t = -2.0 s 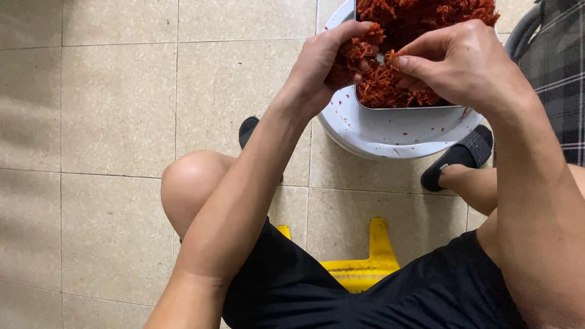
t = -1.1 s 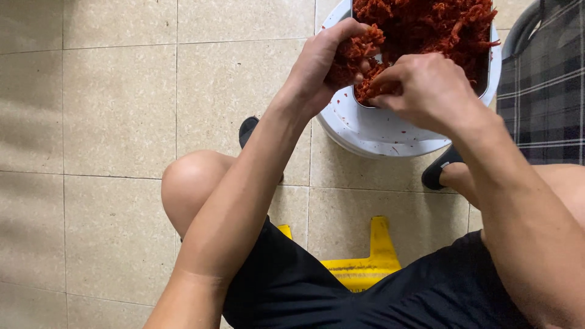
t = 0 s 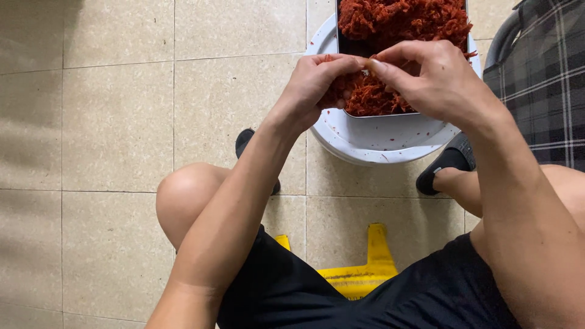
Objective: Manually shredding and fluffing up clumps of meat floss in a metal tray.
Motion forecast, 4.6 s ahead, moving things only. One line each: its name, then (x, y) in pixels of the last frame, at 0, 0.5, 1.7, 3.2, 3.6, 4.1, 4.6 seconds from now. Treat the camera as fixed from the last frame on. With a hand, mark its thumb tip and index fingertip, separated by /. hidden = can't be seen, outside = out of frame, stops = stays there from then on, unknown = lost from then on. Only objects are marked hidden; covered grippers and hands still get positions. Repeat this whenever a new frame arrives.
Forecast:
large clump of red meat floss: (338, 82) (328, 80) (340, 80) (338, 75) (339, 76) (337, 70) (337, 75)
small tuft of red meat floss: (367, 63) (364, 54) (375, 67) (373, 57) (376, 55) (372, 51) (375, 57)
left hand: (357, 62)/(363, 69) (346, 55)/(353, 64) (369, 73)/(373, 73) (363, 63)/(369, 55) (367, 62)/(371, 59) (365, 54)/(368, 51) (367, 62)/(372, 61)
right hand: (380, 66)/(379, 59) (376, 70)/(375, 59) (376, 57)/(385, 71) (377, 50)/(377, 54) (375, 46)/(374, 54) (377, 41)/(372, 52) (383, 47)/(382, 48)

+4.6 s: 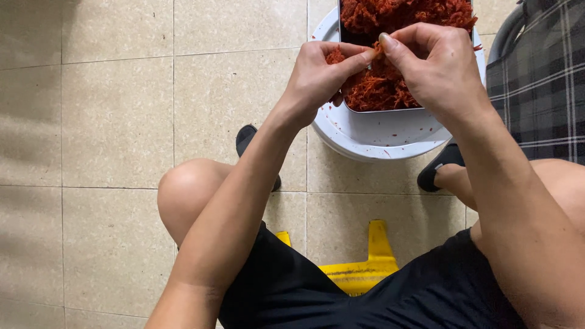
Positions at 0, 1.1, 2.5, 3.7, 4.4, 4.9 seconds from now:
large clump of red meat floss: (339, 69) (344, 61) (354, 82) (337, 69) (333, 62) (332, 60)
small tuft of red meat floss: (378, 50) (375, 51) (379, 81) (373, 56) (366, 42) (367, 37)
left hand: (370, 55)/(374, 55) (371, 53)/(371, 51) (368, 85)/(366, 79) (362, 56)/(367, 57) (356, 46)/(362, 47) (356, 43)/(363, 41)
right hand: (386, 41)/(385, 42) (376, 46)/(380, 53) (389, 72)/(395, 65) (378, 49)/(385, 54) (391, 41)/(389, 41) (396, 33)/(394, 43)

